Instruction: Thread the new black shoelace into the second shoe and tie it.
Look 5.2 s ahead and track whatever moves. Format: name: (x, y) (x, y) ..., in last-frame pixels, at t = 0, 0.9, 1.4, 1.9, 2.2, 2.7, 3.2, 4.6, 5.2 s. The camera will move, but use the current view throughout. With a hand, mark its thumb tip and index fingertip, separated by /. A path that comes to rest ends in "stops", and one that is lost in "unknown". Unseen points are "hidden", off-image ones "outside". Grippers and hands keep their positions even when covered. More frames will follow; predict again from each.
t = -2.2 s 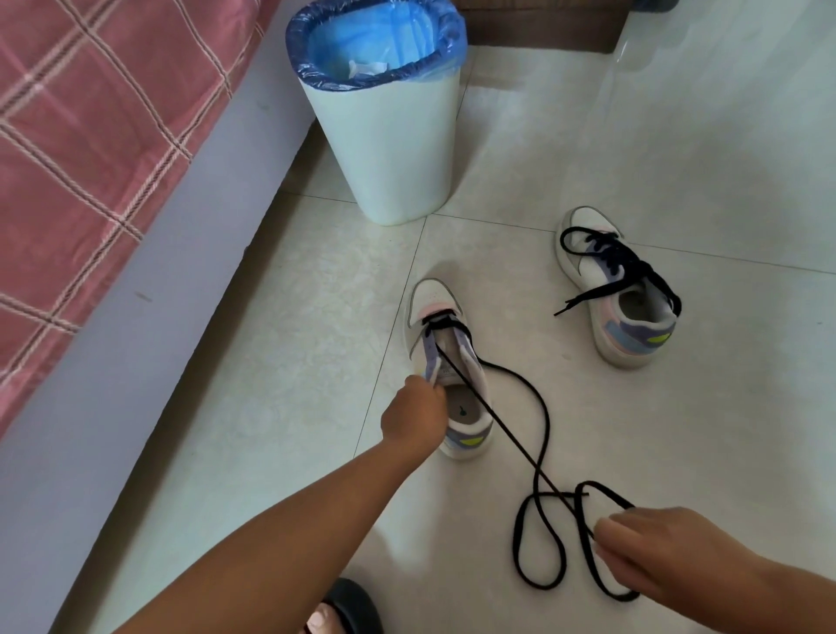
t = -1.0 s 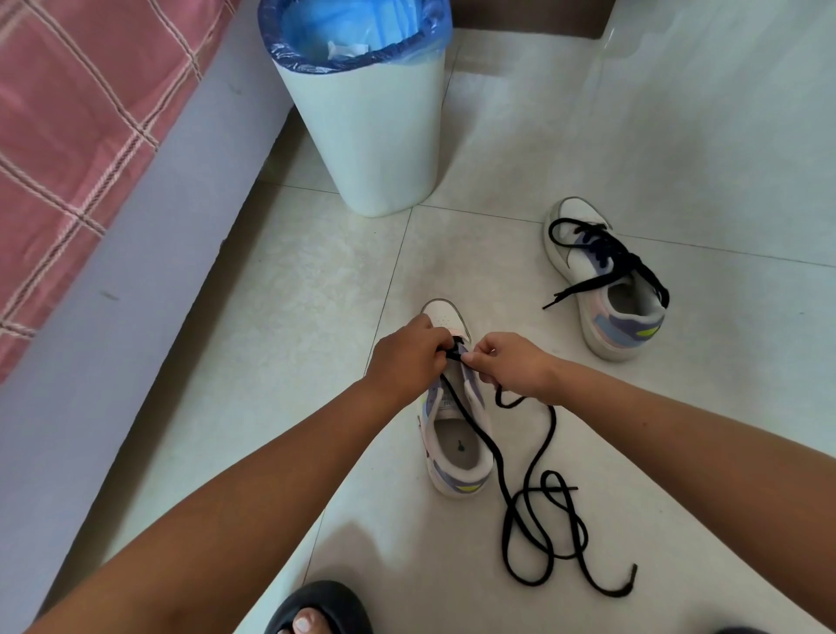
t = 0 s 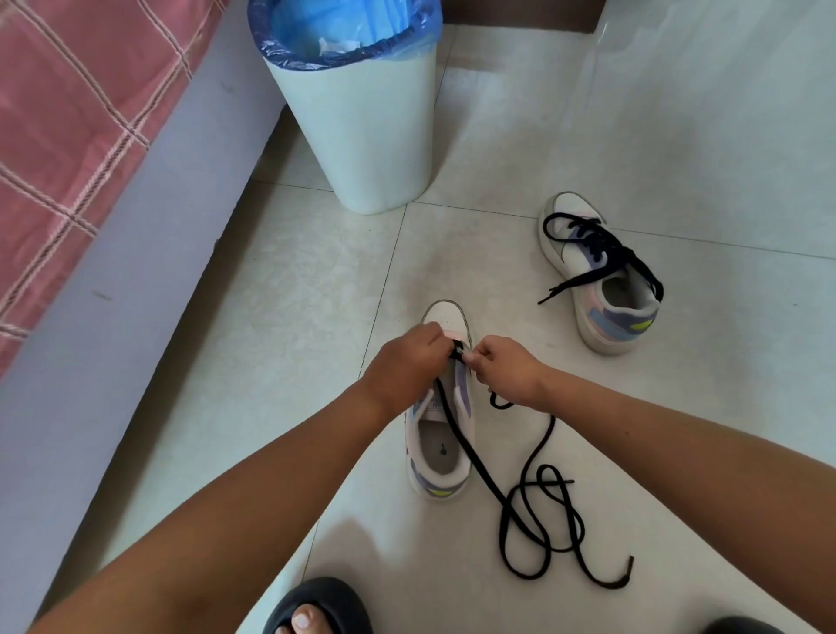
white sneaker with pastel panels: (440, 400) (444, 396) (437, 397) (413, 401) (400, 386) (395, 387) (397, 385) (402, 388) (444, 392)
long black shoelace: (474, 459) (492, 477) (479, 443) (443, 338) (442, 326) (436, 334) (447, 353) (433, 432) (440, 360)
left hand: (436, 351)/(438, 355) (439, 398)/(425, 360) (424, 404)/(410, 374) (397, 403)/(383, 387) (381, 392)/(369, 377) (376, 388)/(368, 378) (381, 351)/(372, 347) (405, 341)/(412, 344) (378, 436)/(382, 426)
right hand: (463, 350)/(476, 367) (446, 398)/(458, 376) (500, 357)/(487, 339) (683, 244)/(674, 228) (783, 253)/(788, 237) outside (611, 412)/(611, 444) (418, 342)/(422, 335) (467, 368)/(481, 359)

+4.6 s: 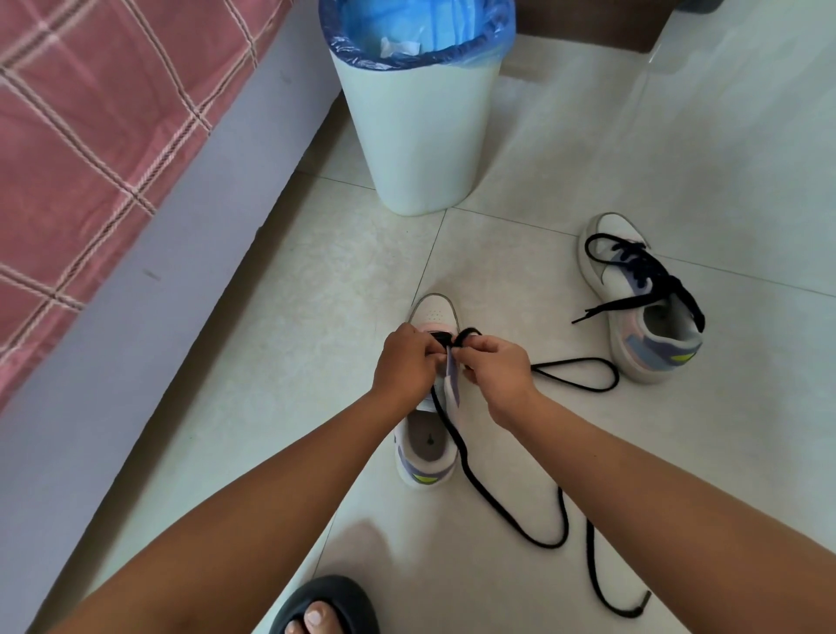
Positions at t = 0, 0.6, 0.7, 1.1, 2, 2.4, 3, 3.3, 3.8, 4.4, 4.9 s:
white sneaker with pastel panels: (431, 395) (475, 404) (477, 404) (478, 401) (490, 393) (493, 390) (493, 390) (493, 390) (501, 394) (509, 392) (509, 413)
long black shoelace: (458, 442) (473, 371) (469, 378) (456, 372) (509, 393) (494, 379) (499, 375) (500, 374) (510, 409) (517, 393) (493, 386)
left hand: (437, 348)/(443, 351) (405, 440)/(410, 431) (331, 531)/(359, 500) (373, 440)/(367, 429) (477, 523)/(471, 526) (461, 517)/(453, 512) (464, 494)/(455, 492) (438, 503)/(429, 500) (505, 358)/(492, 347) (511, 415)/(499, 429) (460, 416)/(458, 437)
right hand: (452, 350)/(456, 344) (499, 381)/(515, 375) (501, 380)/(517, 374) (499, 380)/(514, 370) (513, 372)/(532, 368) (510, 335)/(525, 356) (528, 332)/(529, 326) (535, 328)/(539, 326) (512, 372)/(539, 351) (525, 366)/(552, 366) (514, 383)/(519, 376)

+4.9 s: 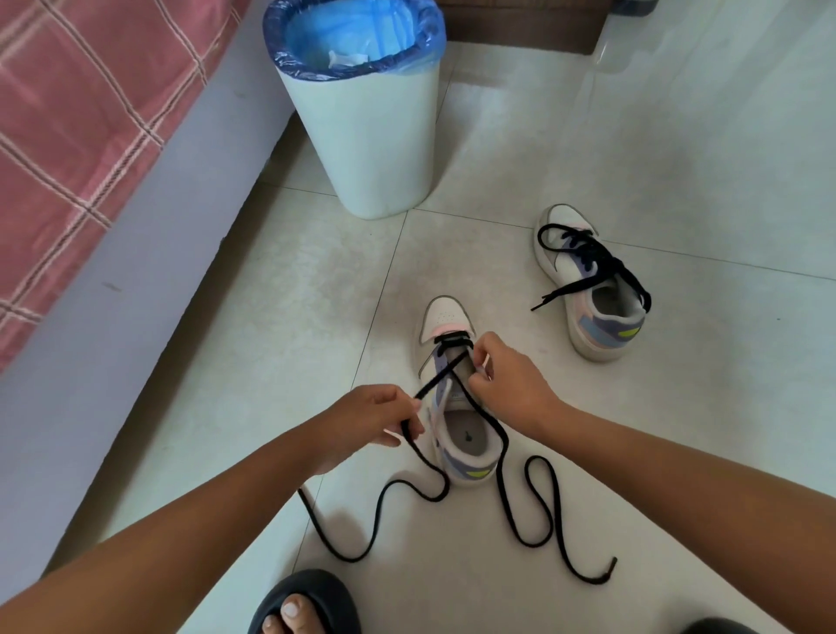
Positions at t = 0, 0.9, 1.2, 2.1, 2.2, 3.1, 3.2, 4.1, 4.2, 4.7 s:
long black shoelace: (449, 370) (447, 353) (383, 351) (417, 264) (407, 346) (443, 346) (444, 347) (449, 351) (451, 372) (463, 384)
left hand: (420, 401)/(419, 421) (336, 338)/(336, 367) (379, 339)/(381, 370) (234, 496)/(235, 514) (269, 483)/(277, 494) (428, 351)/(429, 356) (427, 353)/(428, 356) (433, 407)/(424, 415) (432, 407)/(424, 414) (446, 393)/(421, 401)
right hand: (473, 368)/(477, 361) (497, 343)/(500, 351) (372, 346)/(365, 339) (410, 264)/(411, 235) (378, 309)/(369, 262) (451, 363)/(447, 361) (452, 364)/(449, 360) (507, 414)/(483, 399) (549, 469)/(515, 457) (522, 472)/(524, 469)

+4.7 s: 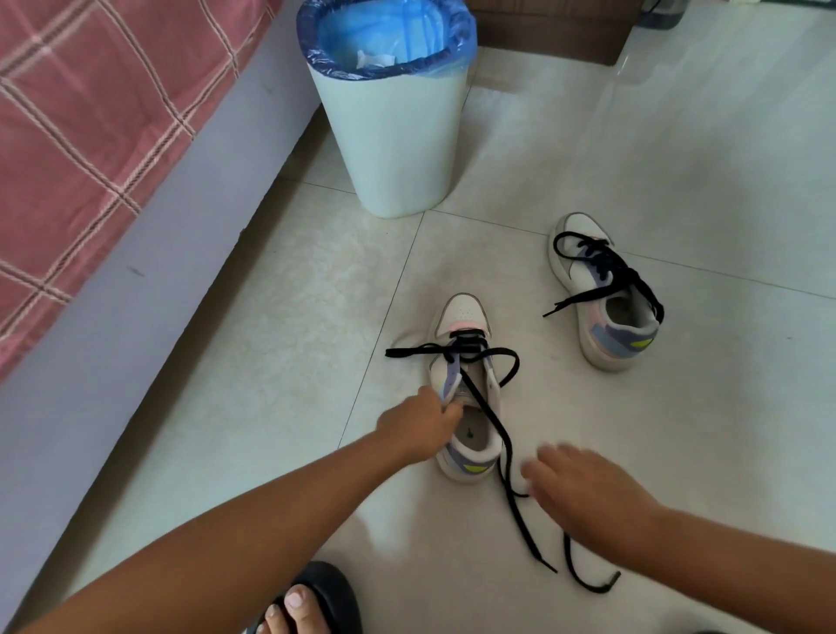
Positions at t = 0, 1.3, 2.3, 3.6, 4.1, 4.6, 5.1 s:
white sneaker with pastel panels: (468, 387) (465, 385) (467, 383) (454, 376) (422, 377) (395, 375) (349, 365)
long black shoelace: (474, 386) (470, 344) (469, 346) (479, 460) (452, 340) (432, 329) (402, 317)
left hand: (457, 394)/(430, 400) (445, 396)/(435, 402) (464, 390)/(430, 366) (430, 389)/(422, 408) (394, 385)/(385, 413) (358, 375)/(345, 400) (308, 365)/(293, 396)
right hand: (530, 476)/(532, 473) (484, 429)/(475, 395) (471, 372)/(472, 368) (487, 355)/(486, 342) (532, 340)/(515, 329) (664, 290)/(663, 283) (774, 298)/(765, 300)

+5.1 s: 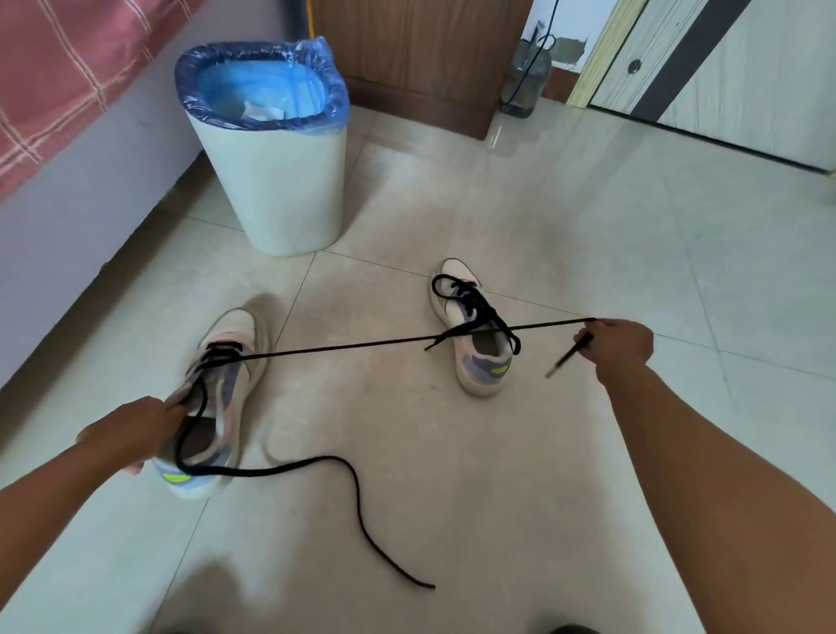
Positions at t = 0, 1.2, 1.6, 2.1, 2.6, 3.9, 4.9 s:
white sneaker with pastel panels: (216, 403) (255, 441) (254, 441) (258, 440) (327, 414) (338, 417) (334, 418)
long black shoelace: (287, 353) (282, 396) (275, 399) (290, 390) (356, 384) (360, 379) (334, 406)
left hand: (177, 407)/(155, 444) (238, 407)/(234, 413) (263, 413)/(267, 424) (270, 410)/(275, 413) (332, 386)/(331, 390) (336, 381)/(333, 377) (325, 438)/(292, 469)
right hand: (590, 330)/(584, 331) (295, 403)/(304, 385) (289, 399)/(291, 383) (276, 404)/(291, 391) (352, 413)/(366, 409) (387, 349)/(393, 351) (361, 399)/(378, 388)

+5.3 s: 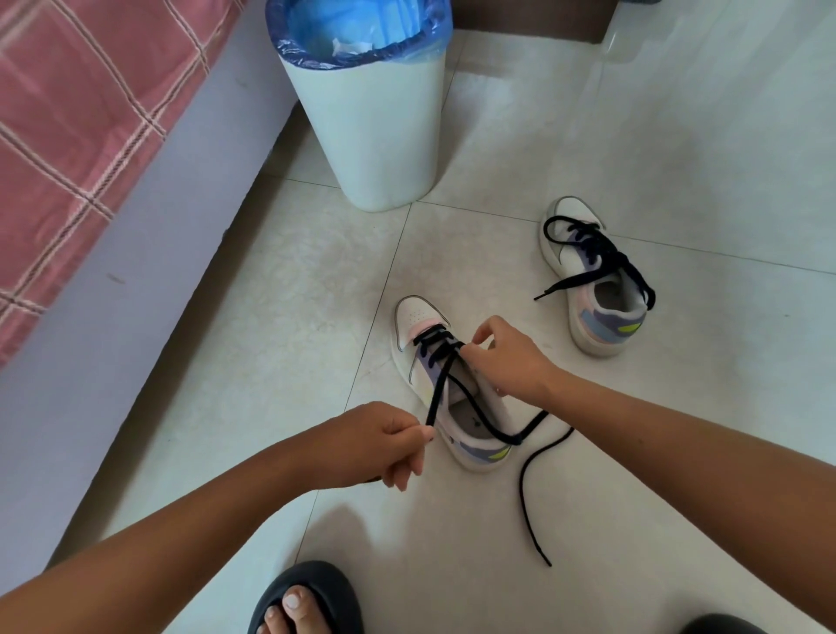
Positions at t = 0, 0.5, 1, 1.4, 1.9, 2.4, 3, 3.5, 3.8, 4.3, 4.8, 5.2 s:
long black shoelace: (447, 369) (444, 370) (449, 363) (449, 360) (465, 367) (457, 367) (455, 361) (458, 334) (456, 337) (467, 347) (499, 325) (540, 395)
left hand: (434, 428)/(415, 469) (425, 406)/(424, 437) (406, 430)/(394, 460) (437, 355)/(423, 376) (473, 356)/(450, 369) (447, 390)/(437, 412) (428, 322)/(430, 356) (313, 328)/(310, 352) (361, 337)/(357, 359) (455, 318)/(444, 344) (485, 314)/(475, 338) (546, 341)/(546, 360)
right hand: (459, 345)/(473, 343) (470, 323)/(462, 335) (467, 317)/(464, 324) (475, 331)/(488, 325) (482, 364)/(496, 358) (483, 362)/(494, 362) (430, 338)/(423, 341) (535, 293)/(537, 313) (477, 296)/(474, 306) (496, 340)/(492, 346) (593, 332)/(624, 364) (520, 330)/(515, 356)

